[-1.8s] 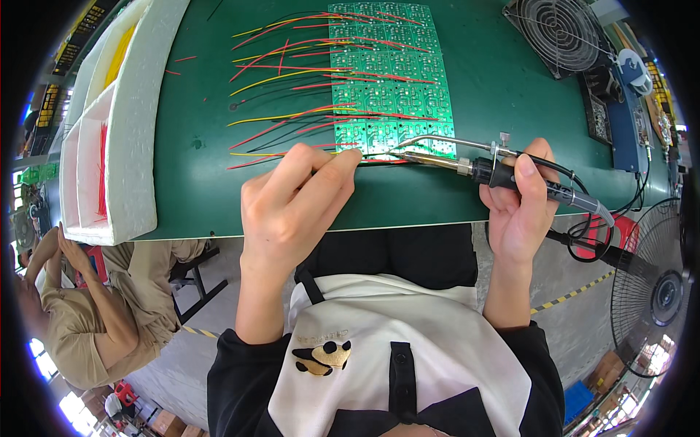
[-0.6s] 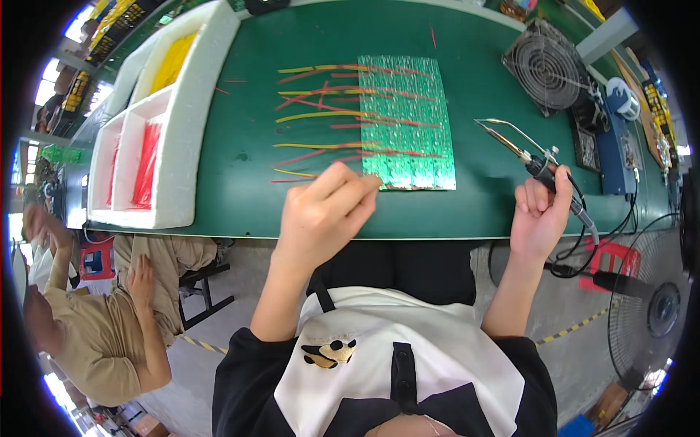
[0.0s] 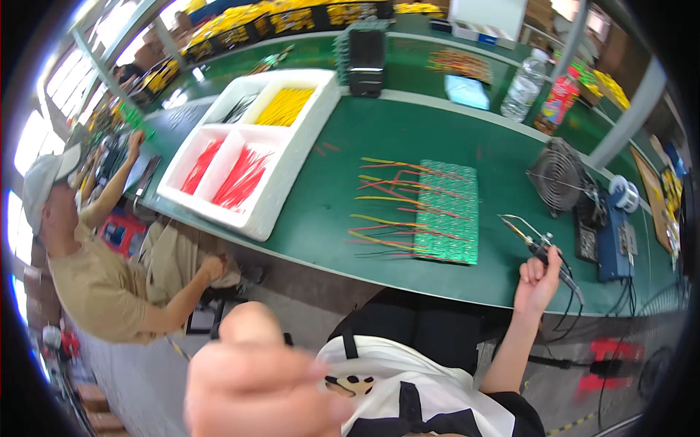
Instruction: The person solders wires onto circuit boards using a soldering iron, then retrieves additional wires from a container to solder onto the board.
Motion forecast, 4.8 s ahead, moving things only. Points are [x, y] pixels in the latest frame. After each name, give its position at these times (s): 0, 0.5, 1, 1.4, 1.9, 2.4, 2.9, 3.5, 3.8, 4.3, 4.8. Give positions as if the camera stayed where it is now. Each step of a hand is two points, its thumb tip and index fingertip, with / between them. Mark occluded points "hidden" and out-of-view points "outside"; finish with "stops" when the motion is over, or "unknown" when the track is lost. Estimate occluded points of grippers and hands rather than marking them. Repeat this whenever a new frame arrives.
soldering iron: [538, 250] [540, 250] [547, 251] [546, 251] [581, 284] [584, 311] [601, 313] [606, 305] [613, 290] [604, 286] [605, 284]
bunch of yellow wires: hidden hidden [295, 101] [285, 85] [272, 101] [273, 99] [271, 96] [260, 98] [258, 96] [261, 88] [229, 70]
left hand: outside [295, 67]/[291, 62] [295, 102]/[291, 100] [284, 91]/[284, 88] [285, 102]/[277, 102] [278, 95]/[275, 96] [273, 90]/[267, 96] [262, 89]/[258, 97] [261, 90]/[258, 97] [255, 85]/[255, 86] [240, 76]/[243, 71]
right hand: [560, 253]/[551, 253] [559, 249]/[548, 252] [564, 252]/[553, 251] [563, 252]/[552, 250] [592, 293]/[582, 292] [594, 321]/[587, 315] [605, 322]/[601, 317] [610, 310]/[605, 312] [619, 295]/[613, 299] [612, 286]/[604, 295] [614, 286]/[606, 295]

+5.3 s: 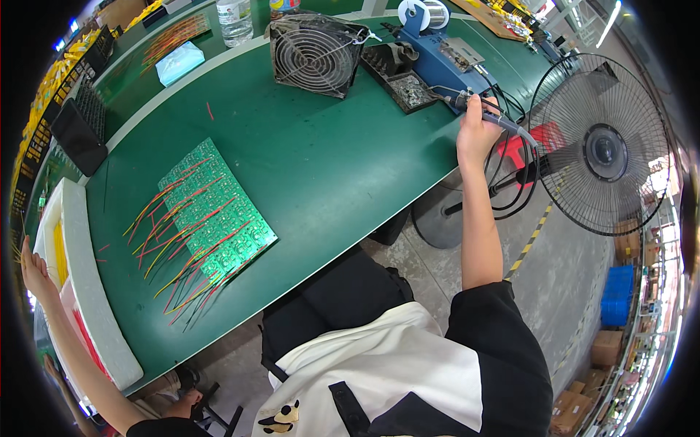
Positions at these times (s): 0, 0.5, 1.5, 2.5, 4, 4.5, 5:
soldering iron: [463, 102] [461, 101] [479, 100] [249, 111] [246, 129] [245, 129] [249, 124]
bunch of yellow wires: [24, 236] [25, 236] hidden [147, 177] [164, 187] stops
right hand: [474, 97]/[470, 109] [472, 97]/[468, 108] [494, 101]/[488, 112] [258, 85]/[264, 103] [247, 106]/[262, 120] [246, 109]/[264, 120] [250, 104]/[267, 117]

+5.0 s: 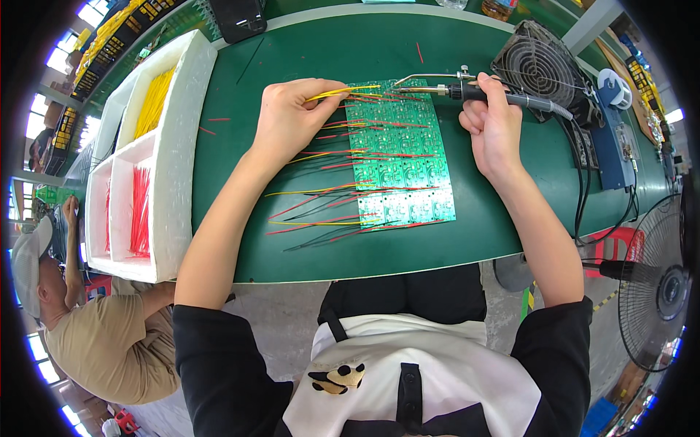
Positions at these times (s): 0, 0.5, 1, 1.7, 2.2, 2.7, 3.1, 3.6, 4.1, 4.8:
soldering iron: [469, 93] [467, 91] [472, 87] [482, 104] [477, 120] [472, 126] stops
bunch of yellow wires: [340, 92] [340, 88] [341, 85] [348, 93] [345, 128] [338, 141] [339, 141] [337, 143] [336, 141] [335, 137]
left hand: [337, 95]/[338, 88] [337, 93]/[338, 86] [339, 93]/[339, 85] [336, 102]/[325, 104] [343, 132]/[344, 125] [342, 135]/[345, 128] [345, 136]/[343, 130] [343, 137]/[343, 131] [341, 136]/[343, 128] [341, 132]/[344, 125]
right hand: [481, 77]/[489, 98] [479, 76]/[488, 97] [487, 73]/[493, 99] [496, 88]/[502, 109] [494, 102]/[500, 122] [490, 104]/[495, 124] [489, 105]/[492, 124] [494, 104]/[497, 124] stops

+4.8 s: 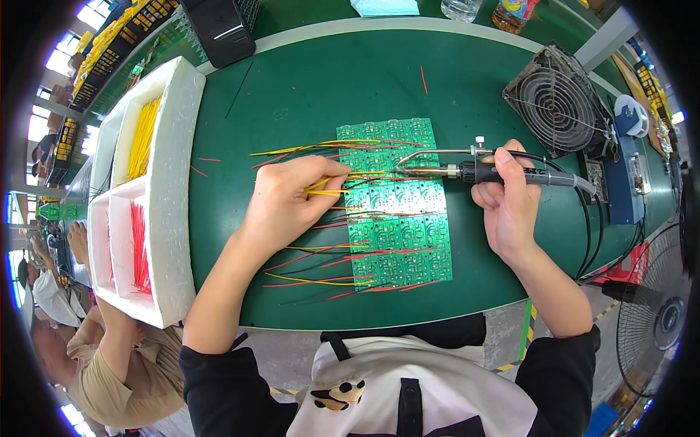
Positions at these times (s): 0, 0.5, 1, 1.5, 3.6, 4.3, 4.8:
soldering iron: [479, 172] [502, 174] [490, 199] [488, 202] [488, 200] [646, 243] [621, 231]
bunch of yellow wires: [330, 186] [280, 117] [350, 208] [352, 208] [348, 208] [335, 179] [268, 166]
left hand: [337, 179]/[340, 172] [271, 136]/[280, 129] [343, 211]/[352, 203] [345, 210]/[354, 201] [344, 211]/[355, 202] [311, 192]/[332, 178] [262, 158]/[261, 162]
right hand: [500, 147]/[509, 173] [523, 153]/[525, 180] [512, 175]/[516, 199] [508, 179]/[509, 200] [508, 177]/[506, 198] [647, 249]/[645, 242] [625, 229]/[617, 232]

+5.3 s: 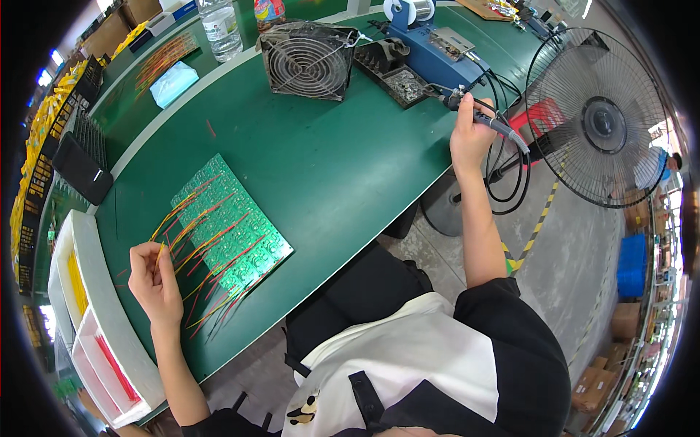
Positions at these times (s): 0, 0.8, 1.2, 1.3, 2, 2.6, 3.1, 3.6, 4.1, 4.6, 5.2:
soldering iron: [457, 102] [454, 94] [453, 93] [452, 92] [459, 91] [460, 93] [459, 94] [461, 94] [475, 94] [451, 106] [328, 188]
bunch of yellow wires: [162, 252] [166, 249] [167, 250] [168, 250] [174, 250] [183, 249] [184, 247] [185, 250] [188, 249] [201, 260] [221, 270]
left hand: [161, 250]/[160, 253] [166, 251]/[165, 253] [168, 251]/[167, 252] [168, 252]/[167, 252] [173, 252]/[172, 253] [181, 254]/[183, 247] [181, 253]/[183, 246] [182, 254]/[185, 247] [186, 253]/[193, 248] [205, 262]/[203, 256] [222, 267]/[221, 263]
right hand: [468, 95]/[463, 109] [463, 84]/[459, 95] [463, 83]/[458, 93] [462, 82]/[459, 93] [470, 83]/[466, 95] [471, 85]/[466, 98] [469, 87]/[464, 98] [470, 86]/[465, 98] [488, 85]/[486, 103] [468, 94]/[462, 114] [341, 158]/[338, 179]

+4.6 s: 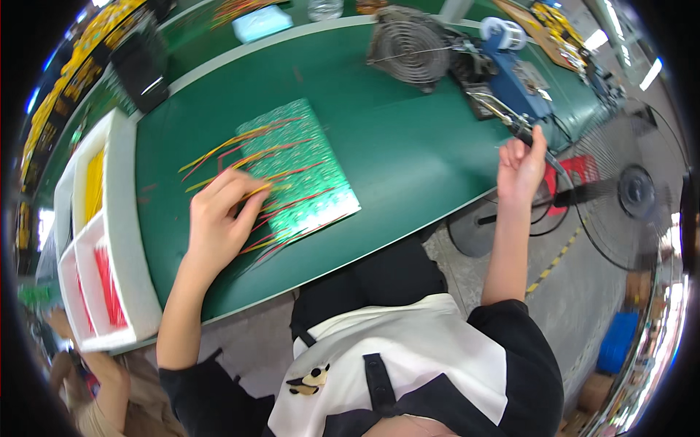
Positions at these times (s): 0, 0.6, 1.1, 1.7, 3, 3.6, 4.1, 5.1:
soldering iron: [524, 132] [413, 162] [396, 172] [388, 180] [390, 179] [405, 155] [409, 187] [397, 195]
bunch of yellow wires: [260, 190] [276, 207] [274, 205] [277, 209] [276, 207] [256, 188] [299, 226] [307, 226]
left hand: [263, 193]/[265, 187] [278, 205]/[280, 200] [279, 207]/[281, 202] [278, 208]/[279, 205] [279, 209]/[279, 204] [242, 191]/[250, 178] [286, 236]/[290, 229] [288, 240]/[298, 228]
right hand: [541, 127]/[531, 143] [435, 140]/[425, 158] [413, 151]/[416, 169] [406, 155]/[408, 174] [407, 153]/[407, 171] [428, 155]/[415, 153] [439, 164]/[413, 174] [423, 169]/[405, 184]

